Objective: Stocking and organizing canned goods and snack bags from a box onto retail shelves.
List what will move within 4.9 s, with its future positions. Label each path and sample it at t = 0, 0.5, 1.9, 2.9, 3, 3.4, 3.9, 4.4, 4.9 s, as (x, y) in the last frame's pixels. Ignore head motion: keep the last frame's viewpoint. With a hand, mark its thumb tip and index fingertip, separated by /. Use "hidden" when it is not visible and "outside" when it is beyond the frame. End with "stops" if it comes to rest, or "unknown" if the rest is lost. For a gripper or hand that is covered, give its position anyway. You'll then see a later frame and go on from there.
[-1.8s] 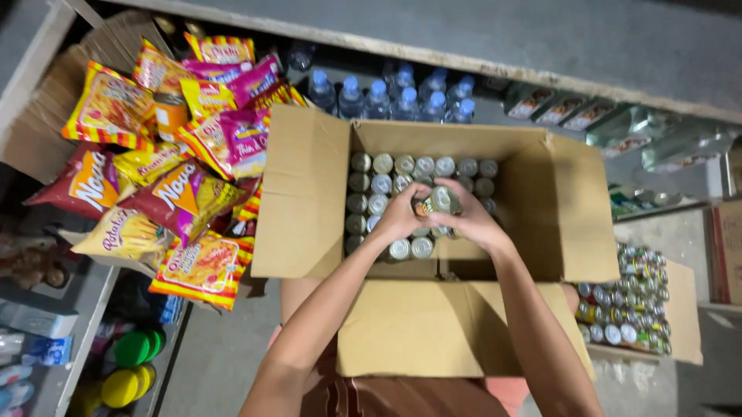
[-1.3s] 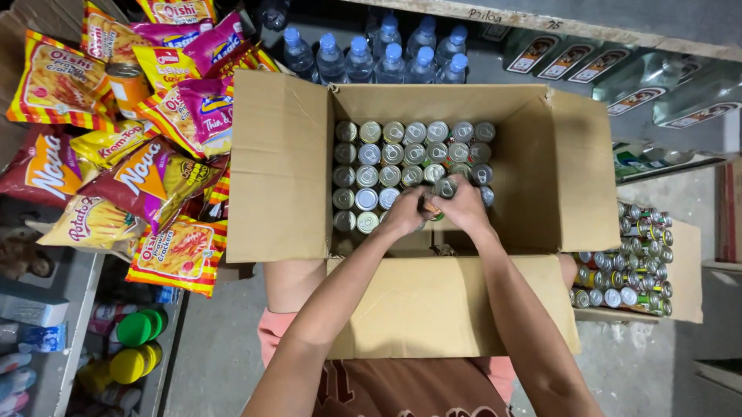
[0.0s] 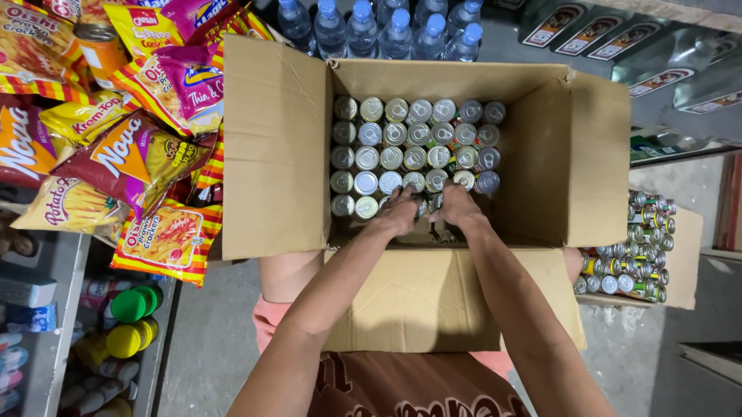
orange-labelled can: (102, 52) (102, 52) (102, 52) (102, 52) (102, 52) (101, 49) (116, 52) (122, 58) (297, 87)
left hand: (400, 224)/(423, 203) (396, 223)/(419, 205) (403, 216)/(406, 187) (82, 116)/(57, 90) (76, 108)/(47, 79) (80, 74)/(40, 37) (91, 77)/(43, 42) (100, 79)/(28, 51) (293, 117)/(242, 61)
right hand: (431, 221)/(447, 191) (422, 218)/(444, 201) (412, 213)/(432, 191) (114, 132)/(122, 130) (106, 115)/(108, 107) (135, 61)/(142, 44) (117, 64)/(106, 47) (130, 78)/(120, 42) (313, 106)/(308, 67)

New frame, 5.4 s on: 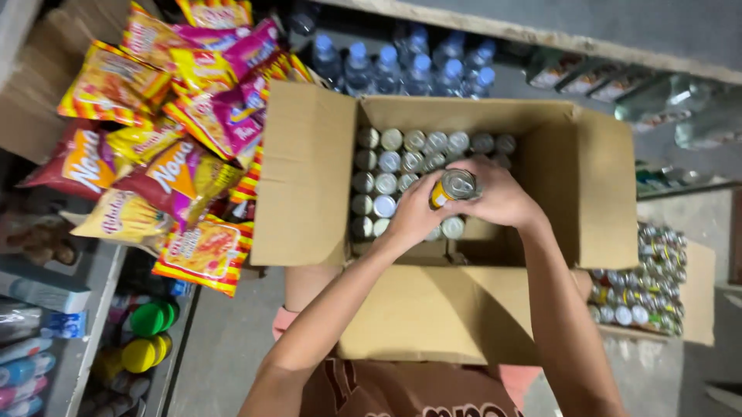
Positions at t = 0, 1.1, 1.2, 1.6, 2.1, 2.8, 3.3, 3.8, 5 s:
orange-labelled can: (453, 188) (469, 233) stops
left hand: (457, 205)/(444, 172) (439, 260)/(454, 239) (437, 261)/(455, 239) (437, 261)/(453, 238) (436, 262)/(456, 241) (435, 260)/(454, 240) (414, 231)/(422, 204) (246, 233)/(245, 206) outside
right hand: (450, 210)/(452, 169) (461, 239)/(482, 238) (460, 240)/(483, 235) (466, 243)/(478, 233) (471, 238)/(466, 230) (473, 238)/(468, 227) (487, 218)/(486, 225) (334, 178)/(327, 172) outside

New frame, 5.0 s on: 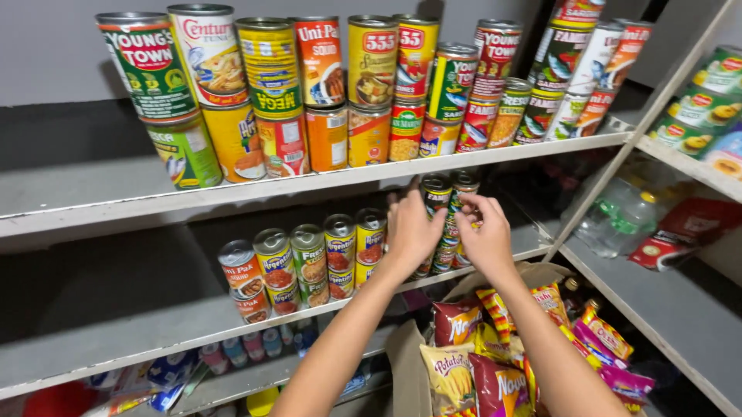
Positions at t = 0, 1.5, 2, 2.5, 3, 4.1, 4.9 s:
black Family's sardine can: (436, 195) (623, 413) outside outside outside outside outside
left hand: (444, 211)/(416, 177) outside/(615, 377) outside outside outside outside outside
right hand: (459, 214)/(463, 197) outside/(619, 385) outside outside outside outside outside

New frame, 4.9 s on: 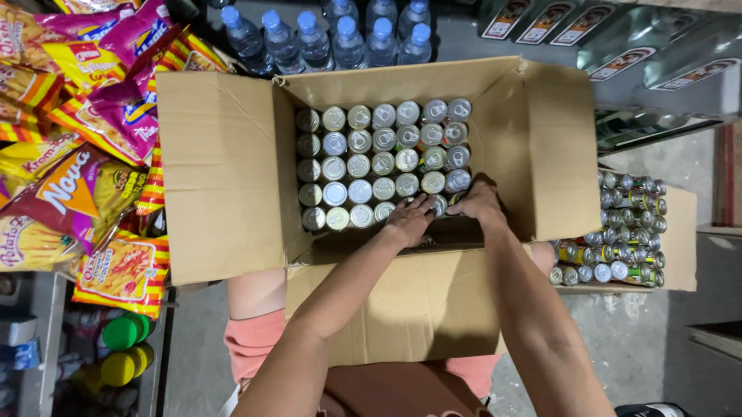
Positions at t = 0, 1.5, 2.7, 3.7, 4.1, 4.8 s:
left hand: (422, 240)/(433, 214) (382, 226)/(398, 215) (264, 252)/(278, 234) outside outside outside
right hand: (449, 211)/(471, 187) (448, 214)/(467, 214) (293, 253)/(291, 251) outside outside outside

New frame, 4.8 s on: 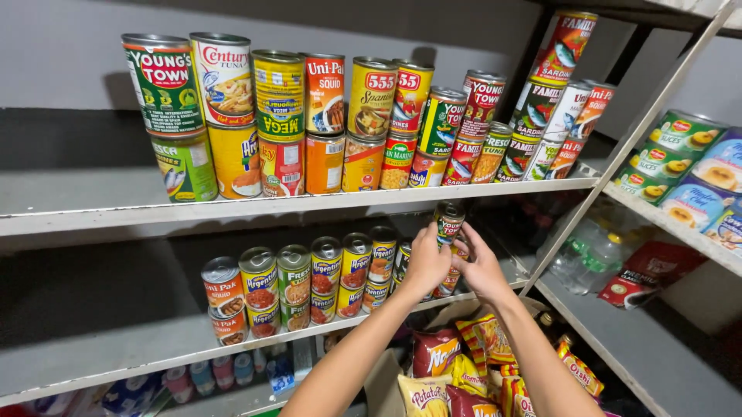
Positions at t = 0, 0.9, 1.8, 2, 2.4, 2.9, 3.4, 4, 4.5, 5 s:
green Young's Town sardine can: (449, 222) (593, 366) outside outside outside outside outside hidden hidden outside
left hand: (445, 246)/(442, 228) (563, 366)/(557, 340) outside outside outside outside outside outside outside outside
right hand: (451, 262)/(461, 224) (574, 409)/(602, 371) outside outside outside outside outside outside outside outside

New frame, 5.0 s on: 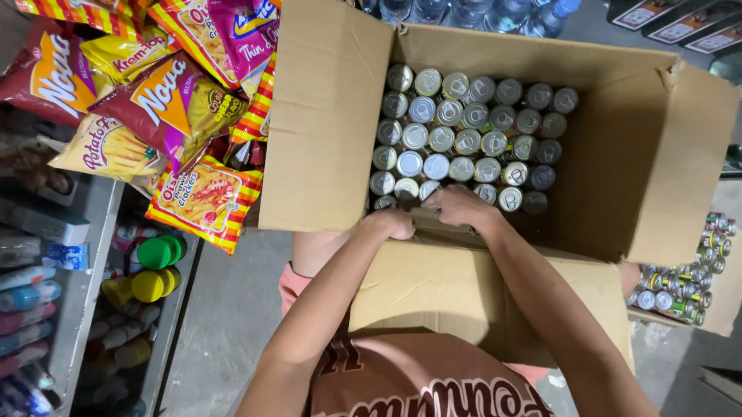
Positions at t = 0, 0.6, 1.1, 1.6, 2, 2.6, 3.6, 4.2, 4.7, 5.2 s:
red and yellow 555 can: hidden hidden hidden outside outside outside outside (204, 96) (387, 175) (437, 185)
left hand: (410, 228)/(404, 226) (414, 213)/(413, 207) (302, 173)/(311, 156) (5, 189)/(2, 161) outside outside outside (190, 139)/(117, 66) (386, 215)/(372, 149) (436, 211)/(441, 162)
right hand: (442, 215)/(421, 206) (419, 214)/(419, 210) (336, 166)/(324, 153) (84, 160)/(46, 136) outside outside outside (253, 141)/(225, 67) (398, 207)/(402, 136) (466, 168)/(461, 173)

